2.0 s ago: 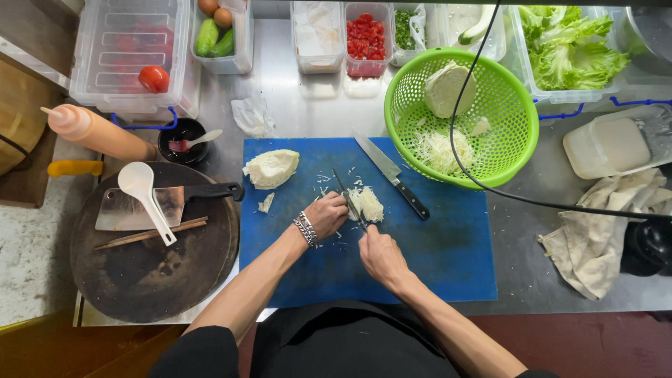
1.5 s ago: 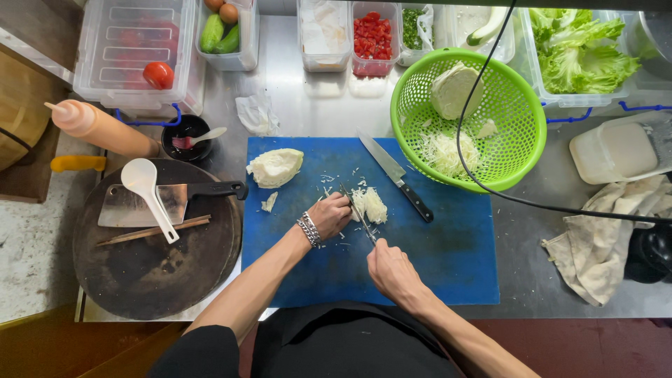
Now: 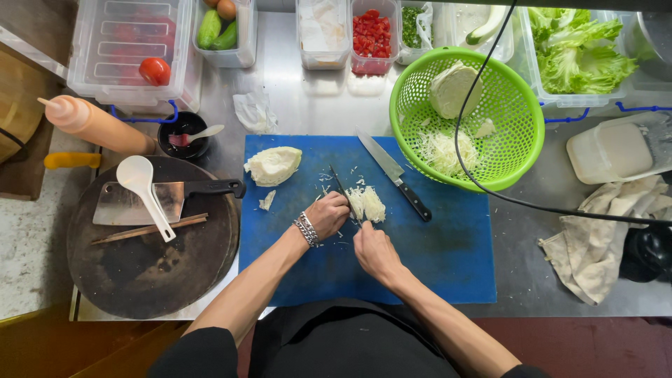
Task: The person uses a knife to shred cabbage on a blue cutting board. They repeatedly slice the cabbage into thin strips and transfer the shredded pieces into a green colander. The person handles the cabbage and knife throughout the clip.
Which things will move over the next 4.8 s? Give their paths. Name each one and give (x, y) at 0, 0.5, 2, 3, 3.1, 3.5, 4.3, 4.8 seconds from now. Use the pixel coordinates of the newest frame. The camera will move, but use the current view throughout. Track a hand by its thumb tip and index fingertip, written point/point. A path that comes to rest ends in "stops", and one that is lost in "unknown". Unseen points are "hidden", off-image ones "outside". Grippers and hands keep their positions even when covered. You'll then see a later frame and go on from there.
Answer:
wooden-handled cleaver knife: (346, 198) (346, 201) (383, 201) (378, 208) (373, 210) (388, 201) (488, 164) (479, 177)
pile of shredded cabbage: (366, 204) (366, 204) (366, 204) (369, 206) (365, 206) (382, 195) (458, 149) (438, 150)
thin cabbage offcut: (348, 208) (346, 208) (338, 200) (265, 208) stops
left hand: (351, 212)/(346, 216) (349, 213)/(343, 218) (341, 207)/(338, 203) (378, 232)/(358, 188) (373, 225)/(359, 189) (382, 216)/(378, 182) (440, 180)/(467, 143) (420, 171)/(414, 170)
right hand: (361, 233)/(364, 238) (359, 236)/(362, 241) (392, 239)/(391, 246) (392, 240)/(394, 253) (385, 242)/(387, 254) (396, 236)/(397, 251) (486, 184)/(474, 202) (500, 208)/(490, 232)

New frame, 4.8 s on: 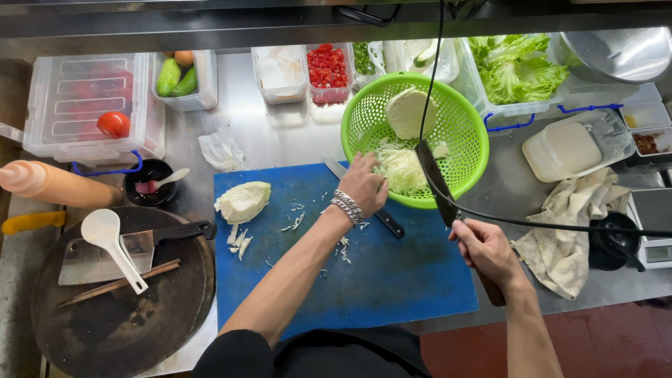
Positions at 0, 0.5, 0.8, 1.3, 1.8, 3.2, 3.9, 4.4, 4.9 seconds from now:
wooden-handled cleaver knife: (438, 189) (405, 222) (417, 221) (414, 223) (424, 238) (410, 234) (403, 231) (434, 178) (455, 181)
left hand: (387, 188)/(383, 187) (333, 222)/(329, 204) (347, 249)/(340, 215) (348, 233)/(350, 231) (417, 179)/(421, 161) (250, 239)/(252, 228) (334, 213)/(343, 206) (411, 202)/(450, 170) (407, 177)/(396, 176)
right hand: (461, 217)/(456, 241) (418, 252)/(423, 245) (423, 248)/(433, 241) (420, 255)/(431, 246) (463, 167)/(468, 176) (421, 261)/(428, 247) (438, 271)/(436, 251) (453, 216)/(457, 205) (472, 221)/(478, 211)

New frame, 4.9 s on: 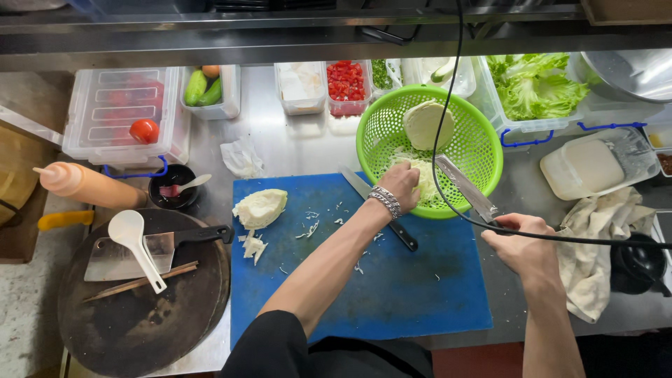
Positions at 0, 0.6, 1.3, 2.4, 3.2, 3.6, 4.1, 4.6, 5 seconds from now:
wooden-handled cleaver knife: (469, 192) (392, 199) (365, 224) (346, 256) stops
large cabbage wedge: (260, 208) (260, 208) (270, 204) (322, 221) (326, 229) (323, 233) (317, 232) (313, 218) (277, 194)
black-handled pointed chef's knife: (365, 192) (365, 192) (368, 204) stops
left hand: (421, 188)/(410, 186) (334, 184)/(329, 184) (277, 207)/(251, 196) (326, 240)/(325, 212) (330, 250)/(332, 217) (331, 249)/(330, 226) (319, 238)/(324, 228) (320, 228)/(317, 213) (286, 202)/(270, 199)
right hand: (486, 233)/(492, 224) (419, 234)/(426, 236) (385, 242)/(399, 242) (324, 248)/(330, 223) (325, 253)/(336, 218) (324, 248)/(332, 220) (339, 237)/(335, 217) (345, 243)/(349, 210) (329, 249)/(344, 241)

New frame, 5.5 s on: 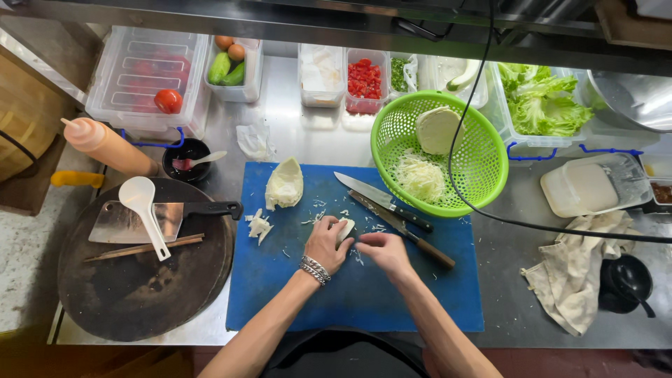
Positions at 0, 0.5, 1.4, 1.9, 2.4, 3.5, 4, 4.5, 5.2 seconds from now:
wooden-handled cleaver knife: (386, 215) (385, 215) (341, 228) (350, 222) (363, 230) (342, 214) (344, 220) (358, 236) (361, 239)
left hand: (349, 234)/(346, 225) (335, 249)/(343, 240) (335, 240)/(343, 239) (339, 238)/(344, 238) (335, 239)/(345, 239) (326, 245)/(344, 240) stops
right hand: (352, 246)/(361, 240) (408, 250)/(417, 241) (364, 258)/(367, 256) (365, 257)/(367, 258) (374, 271)/(376, 270) (357, 255)/(361, 255) (362, 263)/(365, 263) (370, 273)/(375, 279) (370, 275)/(374, 277)

